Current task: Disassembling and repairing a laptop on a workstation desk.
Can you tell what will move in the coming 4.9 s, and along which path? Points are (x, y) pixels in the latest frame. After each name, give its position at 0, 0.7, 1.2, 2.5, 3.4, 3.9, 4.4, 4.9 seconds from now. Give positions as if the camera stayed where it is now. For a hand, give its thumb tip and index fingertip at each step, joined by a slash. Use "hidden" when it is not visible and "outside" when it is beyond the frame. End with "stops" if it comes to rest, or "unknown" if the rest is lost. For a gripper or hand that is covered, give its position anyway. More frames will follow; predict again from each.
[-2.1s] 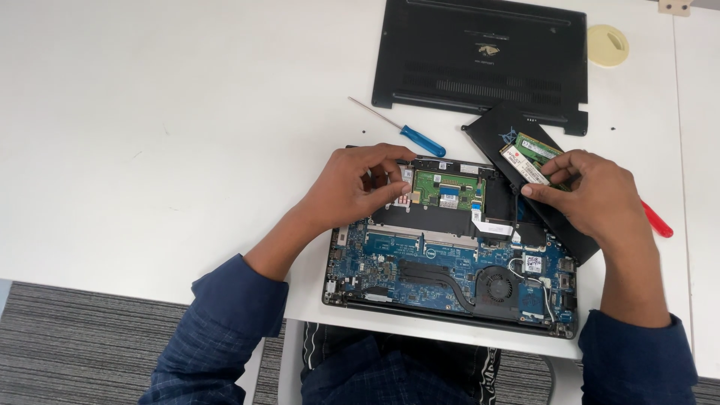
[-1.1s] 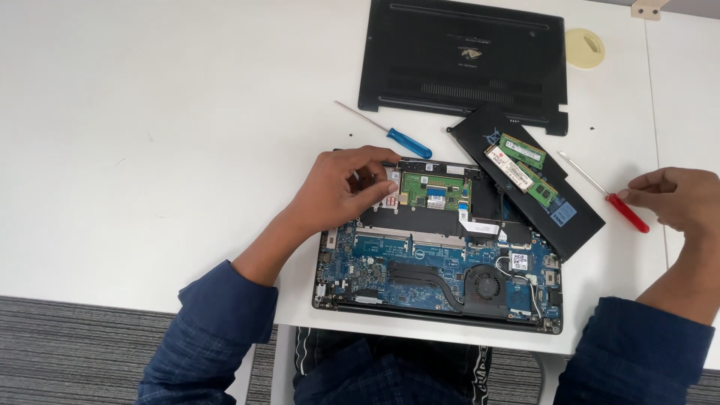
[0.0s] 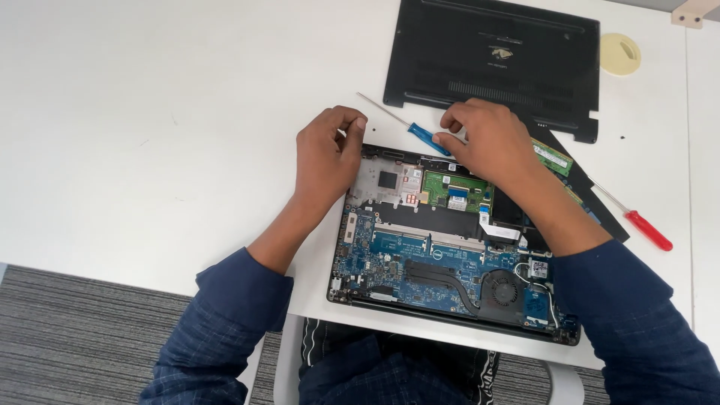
blue-handled screwdriver: (412, 127) (418, 122) (471, 140) outside (588, 277) (528, 254) (502, 254) (456, 253)
left hand: (361, 120)/(362, 123) (363, 117)/(365, 118) (389, 127)/(388, 109) (433, 195)/(431, 183) (397, 267)/(399, 245) (413, 279)/(415, 259) (420, 291)/(414, 266) (401, 268)/(413, 253)
right hand: (437, 140)/(448, 130) (437, 140)/(446, 133) (498, 154)/(506, 143) outside (621, 284)/(621, 269) (552, 252)/(558, 241) (522, 256)/(540, 232) (467, 258)/(478, 220)

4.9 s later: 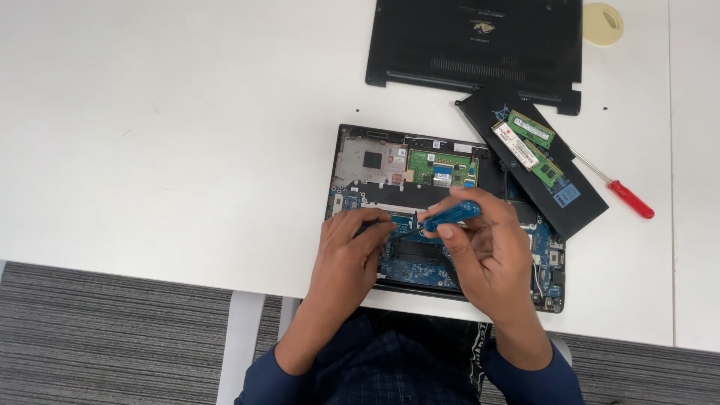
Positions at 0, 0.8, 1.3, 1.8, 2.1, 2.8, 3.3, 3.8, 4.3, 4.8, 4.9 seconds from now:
blue-handled screwdriver: (430, 224) (428, 204) (430, 202) (423, 211) (422, 211) (425, 216) (425, 218) (427, 218) (417, 227) stops
left hand: (381, 242)/(393, 227) (384, 223)/(399, 213) (388, 219)/(406, 208) (390, 225)/(410, 215) (391, 223)/(409, 214) (396, 227)/(409, 219) (400, 229)/(408, 221) (406, 230)/(411, 221) stops
right hand: (444, 229)/(454, 190) (441, 206)/(452, 169) (444, 203)/(452, 163) (437, 212)/(441, 172) (436, 215)/(441, 182) (425, 222)/(439, 200) (423, 227)/(438, 200) (428, 220)/(443, 199) (421, 235)/(424, 217) (430, 223)/(429, 207) (431, 225)/(429, 216)

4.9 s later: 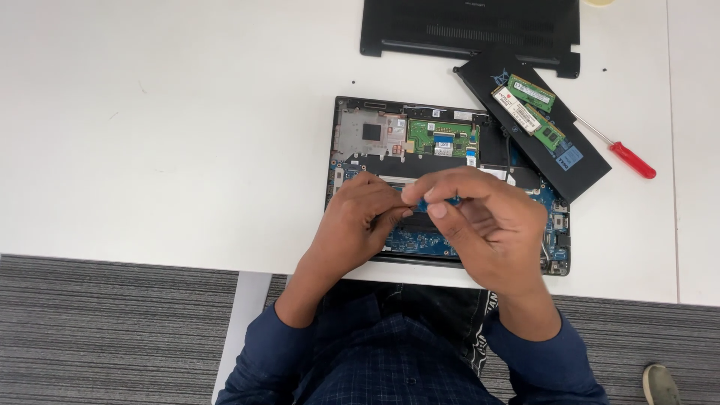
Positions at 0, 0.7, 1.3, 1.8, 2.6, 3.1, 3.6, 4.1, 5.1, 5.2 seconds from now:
blue-handled screwdriver: (422, 205) (425, 200) (427, 196) (426, 186) (419, 200) (422, 202) (425, 202) (425, 200) (430, 198) (430, 198)
right hand: (432, 203)/(431, 193) (458, 175)/(458, 219) (429, 183)/(457, 161) (416, 192)/(433, 156) (420, 196)/(434, 175) (426, 196)/(441, 173) (428, 196)/(449, 172) (429, 197)/(448, 174) (441, 190)/(458, 174) (436, 191)/(455, 175)

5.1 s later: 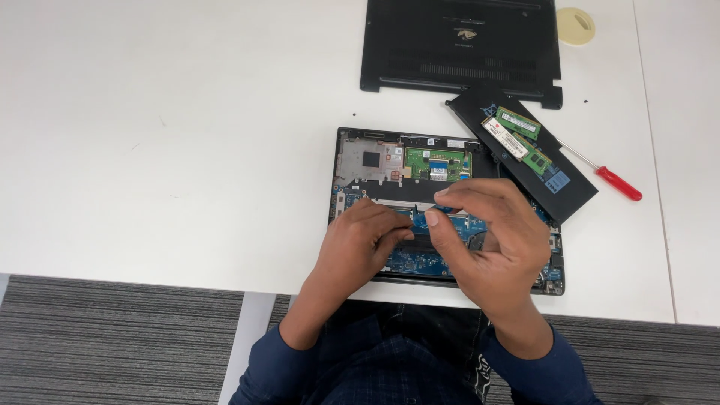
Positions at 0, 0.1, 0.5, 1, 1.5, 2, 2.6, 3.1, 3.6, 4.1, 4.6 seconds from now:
blue-handled screwdriver: (423, 219) (423, 220) (420, 218) (420, 220) (421, 219) (419, 218) (416, 219) (440, 220) (457, 215) (460, 215) (466, 212)
left hand: (410, 235)/(406, 226) (409, 234)/(404, 226) (408, 235)/(407, 225) (407, 234)/(405, 226) (406, 234)/(406, 225) (407, 234)/(402, 228) (406, 233)/(401, 225) (384, 235)/(401, 224) (390, 233)/(388, 234) (393, 223)/(386, 219) (350, 170)/(346, 167)
right hand: (432, 212)/(447, 198) (427, 213)/(444, 198) (431, 211)/(436, 197) (424, 218)/(444, 200) (430, 215)/(444, 199) (429, 217)/(442, 198) (426, 220)/(436, 201) (474, 219)/(504, 203) (501, 220)/(534, 209) (501, 217)/(533, 206) (507, 212)/(538, 201)

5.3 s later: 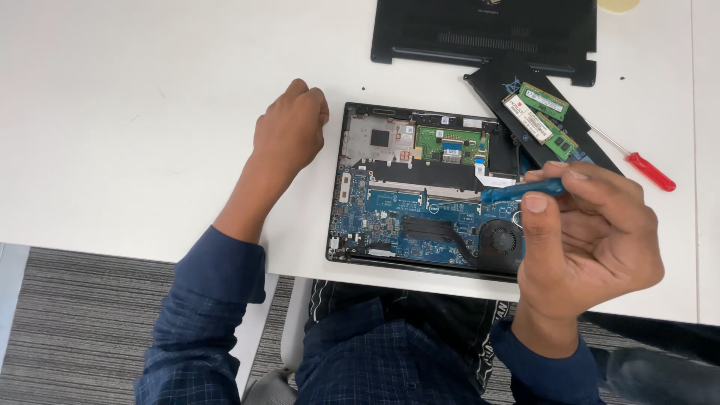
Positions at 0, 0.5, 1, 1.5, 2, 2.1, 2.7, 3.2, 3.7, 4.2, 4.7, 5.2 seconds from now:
blue-handled screwdriver: (487, 197) (488, 195) (487, 197) (486, 211) (502, 193) (505, 195) (486, 207) (486, 207) (485, 209) (486, 210) stops
left hand: (318, 116)/(317, 118) (302, 111)/(310, 115) (386, 184)/(391, 167) (447, 225)/(456, 216) (430, 208)/(453, 195) (423, 205)/(449, 190) (448, 206)/(469, 195) (468, 219)/(480, 207) (465, 219)/(478, 208) stops
right hand: (535, 191)/(571, 180) (536, 189)/(571, 181) (534, 193)/(564, 183) (527, 202)/(551, 182) (530, 186)/(561, 174) (534, 185)/(561, 178) (510, 194)/(533, 178) (509, 194)/(535, 178) (510, 197)/(535, 181) (509, 197)/(535, 181) (499, 205)/(531, 192) (510, 206)/(532, 194)

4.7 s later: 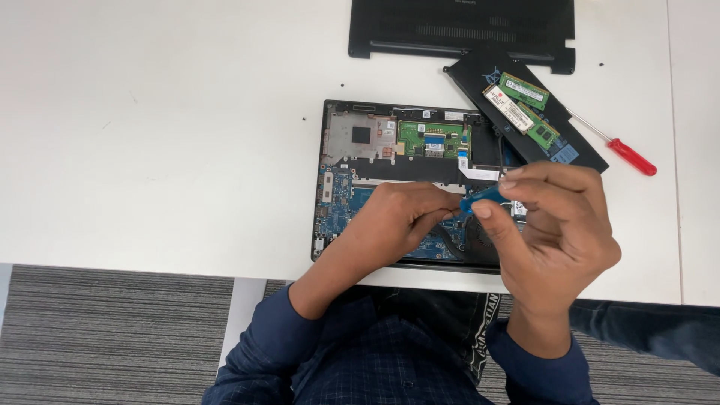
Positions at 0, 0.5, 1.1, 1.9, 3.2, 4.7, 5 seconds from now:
left hand: (450, 214)/(462, 203) (452, 218)/(460, 206) (453, 220)/(457, 209) (451, 219)/(456, 209) (452, 219)/(458, 207) (401, 240)/(396, 216) (401, 239)/(394, 215)
right hand: (481, 199)/(512, 183) (492, 199)/(513, 186) (493, 201)/(511, 190) (501, 204)/(516, 192) (498, 201)/(507, 187) (477, 208)/(503, 184) (487, 202)/(500, 185)

